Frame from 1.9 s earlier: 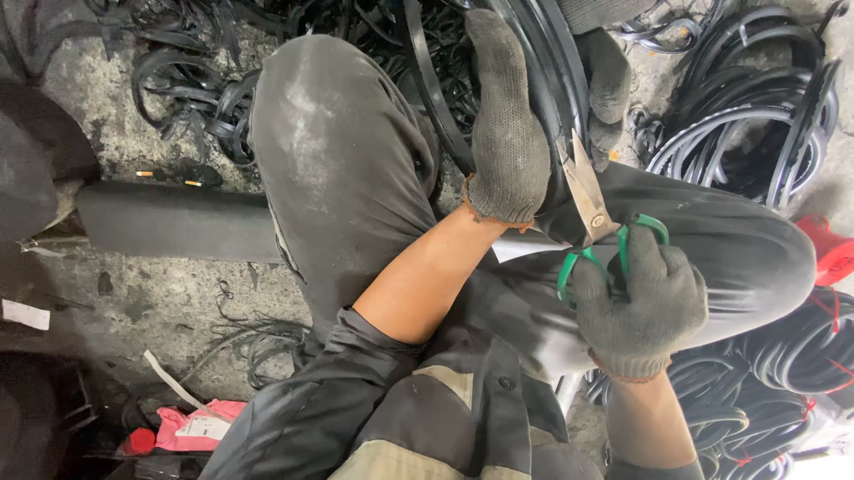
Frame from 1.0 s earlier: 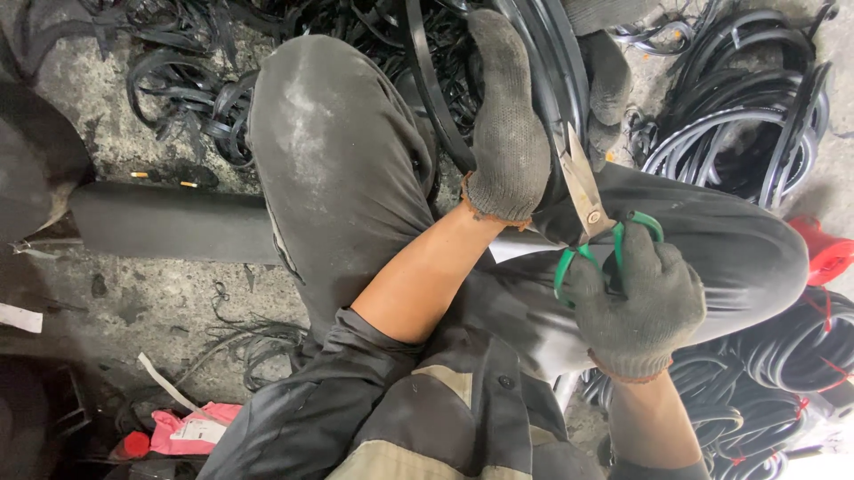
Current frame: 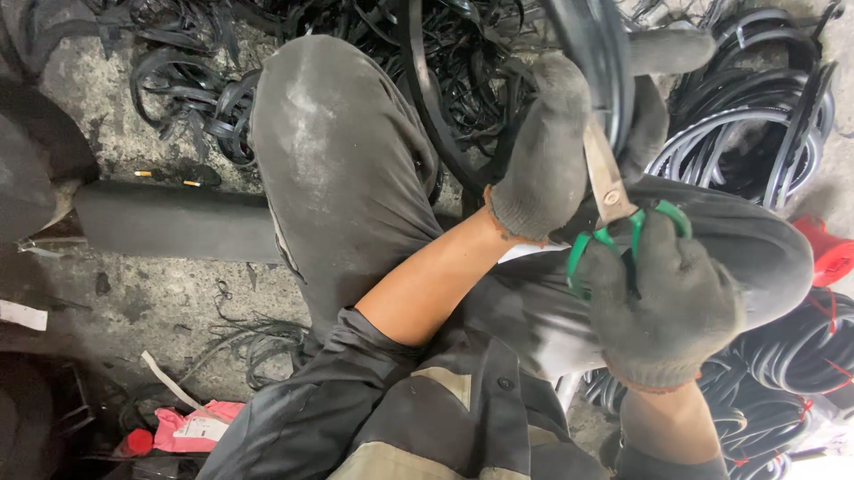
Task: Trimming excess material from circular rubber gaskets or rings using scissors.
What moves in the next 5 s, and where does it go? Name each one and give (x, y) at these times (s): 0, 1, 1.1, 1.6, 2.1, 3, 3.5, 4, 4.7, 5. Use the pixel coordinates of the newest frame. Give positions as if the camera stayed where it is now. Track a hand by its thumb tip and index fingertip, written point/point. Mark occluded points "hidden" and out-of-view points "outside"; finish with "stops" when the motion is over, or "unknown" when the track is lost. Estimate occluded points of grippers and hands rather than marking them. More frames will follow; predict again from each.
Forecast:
green-handled scissors: (612, 199) (580, 234) (571, 229) (570, 222) (578, 220) (586, 221) (598, 221) (596, 216) (603, 211) (645, 208)
black rubber gasket ring: (587, 60) (516, 87) (512, 83) (514, 83) (514, 83) (532, 85) (536, 82) (542, 81) (557, 80) (564, 78)
left hand: (531, 68)/(620, 71) (439, 56)/(545, 54) (441, 59)/(539, 53) (443, 45)/(512, 41) (449, 57)/(502, 39) (470, 63)/(502, 34) (485, 58)/(505, 27) (501, 64)/(507, 21) (512, 68)/(531, 22) (506, 59)/(572, 26)
right hand: (584, 242)/(652, 209) (568, 268)/(603, 236) (553, 261)/(598, 236) (549, 257)/(605, 217) (558, 254)/(616, 227) (559, 261)/(618, 224) (587, 257)/(627, 226) (568, 255)/(633, 217) (571, 252)/(638, 223) (650, 254)/(655, 220)

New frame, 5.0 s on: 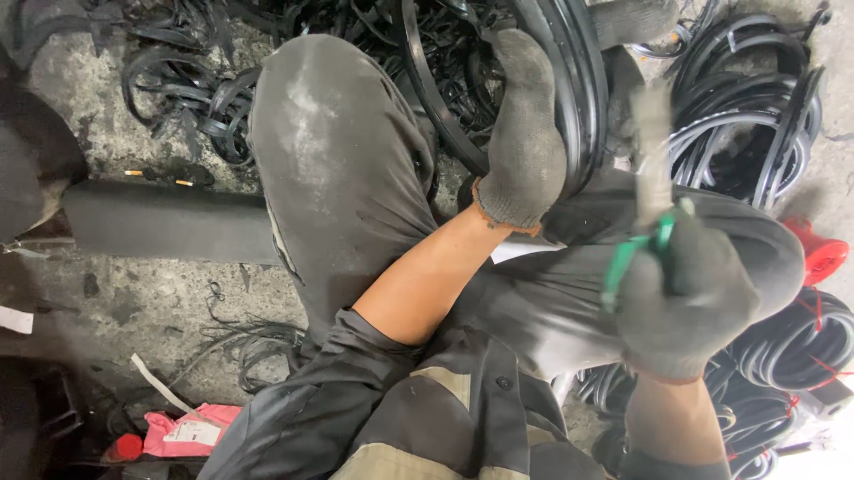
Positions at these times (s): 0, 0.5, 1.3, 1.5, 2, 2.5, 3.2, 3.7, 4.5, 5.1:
green-handled scissors: (653, 207) (606, 205) (651, 158) (643, 189) (594, 236) (587, 234) (592, 230) (592, 228) (589, 222) (597, 225)
black rubber gasket ring: (568, 73) (576, 74) (592, 74) (573, 96) (524, 85) (519, 83) (526, 80) (526, 82) (532, 81) (539, 84)
left hand: (510, 53)/(577, 20) (535, 89)/(564, 65) (491, 54)/(623, 35) (449, 46)/(614, 5) (414, 30)/(548, 81) (430, 28)/(521, 27) (432, 23)/(555, 79) (443, 37)/(554, 80) (445, 24)/(560, 54) (452, 13)/(555, 50)
right hand: (656, 254)/(662, 219) (571, 246)/(628, 225) (595, 206)/(648, 158) (559, 224)/(619, 183) (585, 272)/(615, 243) (564, 258)/(622, 240) (576, 260)/(626, 237) (571, 259)/(624, 229) (569, 257)/(626, 224) (572, 257)/(630, 230)

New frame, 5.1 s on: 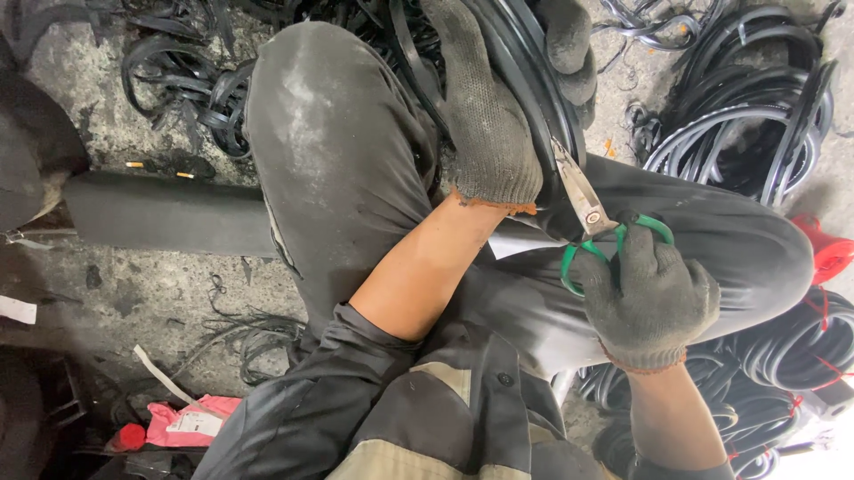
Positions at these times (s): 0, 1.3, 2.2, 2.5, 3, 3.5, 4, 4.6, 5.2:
green-handled scissors: (594, 217) (683, 178) (597, 191) (674, 177) (590, 210) (580, 243) (584, 234) (588, 227) (590, 209)
black rubber gasket ring: (527, 73) (554, 67) (542, 65) (554, 67) (520, 96) (505, 85) (507, 78) (515, 79) (529, 70)
left hand: (434, 2)/(542, 37) (491, 32)/(569, 19) (535, 80)/(511, 40) (491, 48)/(532, 10) (410, 35)/(544, 22) (399, 24)/(540, 79) (415, 36)/(543, 87) (430, 21)/(559, 78) (481, 54)/(501, 8)
right hand: (569, 250)/(628, 222) (649, 225)/(655, 206) (570, 228)/(626, 216) (642, 229)/(657, 197) (567, 241)/(583, 216) (570, 272)/(605, 251) (572, 260)/(614, 242) (564, 268)/(626, 229) (564, 257)/(623, 238)

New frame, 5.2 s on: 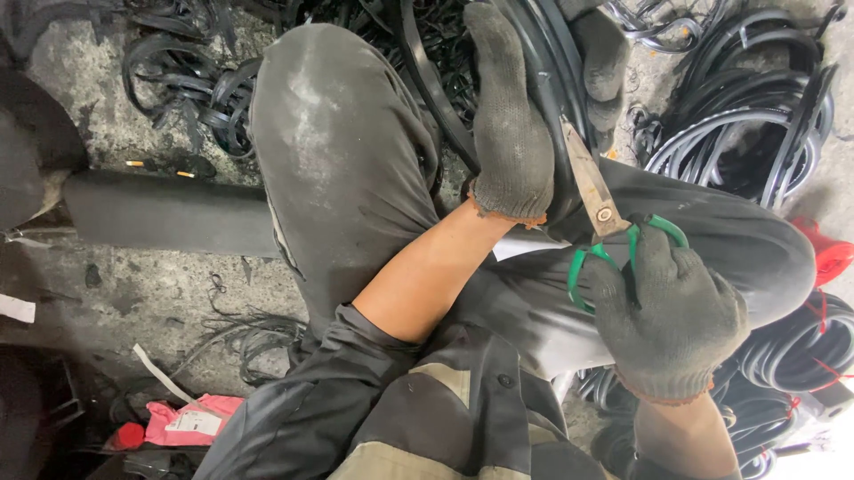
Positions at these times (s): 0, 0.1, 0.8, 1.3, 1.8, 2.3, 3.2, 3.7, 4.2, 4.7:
green-handled scissors: (604, 215) (607, 213) (618, 209) (606, 199) (665, 212) (592, 215) (616, 208) (585, 235) (579, 223) (601, 202)
black rubber gasket ring: (547, 73) (551, 75) (567, 77) (560, 71) (567, 79) (548, 82) (569, 94) (527, 86) (520, 78) (508, 82)
left hand: (500, 55)/(521, 11) (500, 50)/(539, 17) (508, 61)/(573, 37) (528, 90)/(554, 81) (513, 68)/(565, 49) (495, 65)/(507, 14) (441, 44)/(559, 52) (422, 30)/(569, 28) (432, 31)/(560, 44) (426, 33)/(522, 35)
right hand: (576, 262)/(636, 245) (577, 263)/(638, 244) (597, 254)/(635, 254) (579, 240)/(640, 209) (654, 256)/(657, 229) (566, 250)/(623, 221) (550, 231)/(605, 193) (568, 268)/(605, 245) (560, 252)/(611, 223) (597, 231)/(603, 196)

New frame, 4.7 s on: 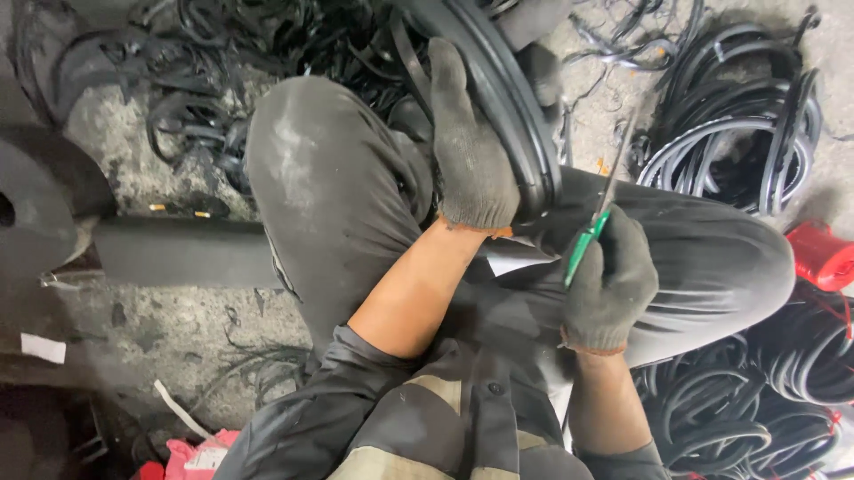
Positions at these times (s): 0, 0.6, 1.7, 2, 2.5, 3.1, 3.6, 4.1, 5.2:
green-handled scissors: (600, 211) (591, 214) (543, 233) (546, 236) (538, 228) (549, 221) (554, 214) (590, 213) (560, 220)
black rubber gasket ring: (507, 93) (550, 77) (538, 95) (523, 95) (492, 89) (509, 90) (526, 96) (561, 91) (563, 95)
left hand: (433, 48)/(522, 51) (549, 71)/(544, 43) (507, 50)/(523, 20) (497, 49)/outside (468, 127)/(474, 125) (487, 128)/(489, 119) (517, 104)/(530, 96) (539, 54)/(536, 14) (560, 47)/outside
right hand: (595, 238)/(602, 205) (579, 245)/(597, 218) (529, 267)/(558, 236) (539, 270)/(562, 234) (527, 265)/(557, 235) (535, 262)/(563, 233) (538, 256)/(572, 225) (592, 248)/(600, 210) (546, 263)/(578, 228)

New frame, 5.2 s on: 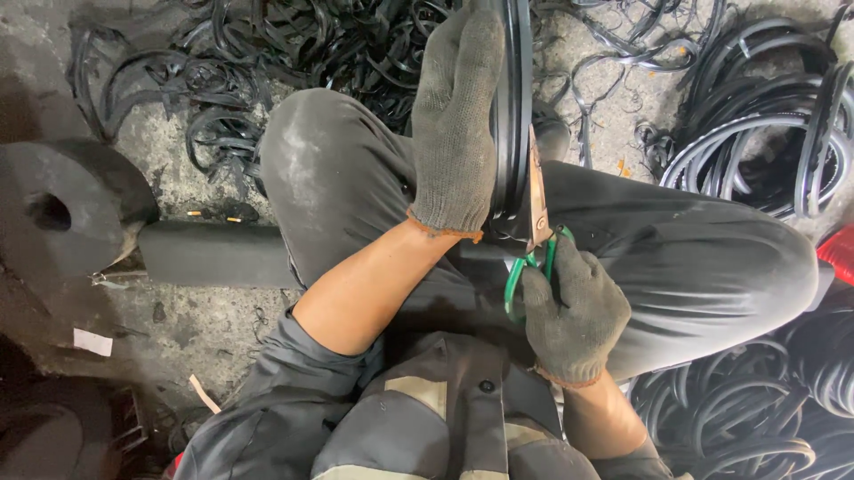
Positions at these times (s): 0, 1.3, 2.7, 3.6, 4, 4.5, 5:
green-handled scissors: (540, 224) (544, 248) (519, 209) (540, 256) (505, 247) (504, 248) (538, 230)
black rubber gasket ring: (512, 104) (520, 103) (440, 123) (491, 101) (442, 99) (443, 119) (495, 84)
left hand: (498, 62)/(495, 16) (493, 36)/(519, 26) (405, 128)/(437, 112) (453, 34)/(485, 47) (406, 67)/(438, 81) (401, 90)/(430, 86) (467, 62)/(497, 51)
right hand: (529, 267)/(558, 232) (539, 285)/(558, 254) (522, 251)/(534, 215) (540, 293)/(559, 262) (504, 291)/(526, 261) (505, 291)/(523, 274) (531, 282)/(558, 244)

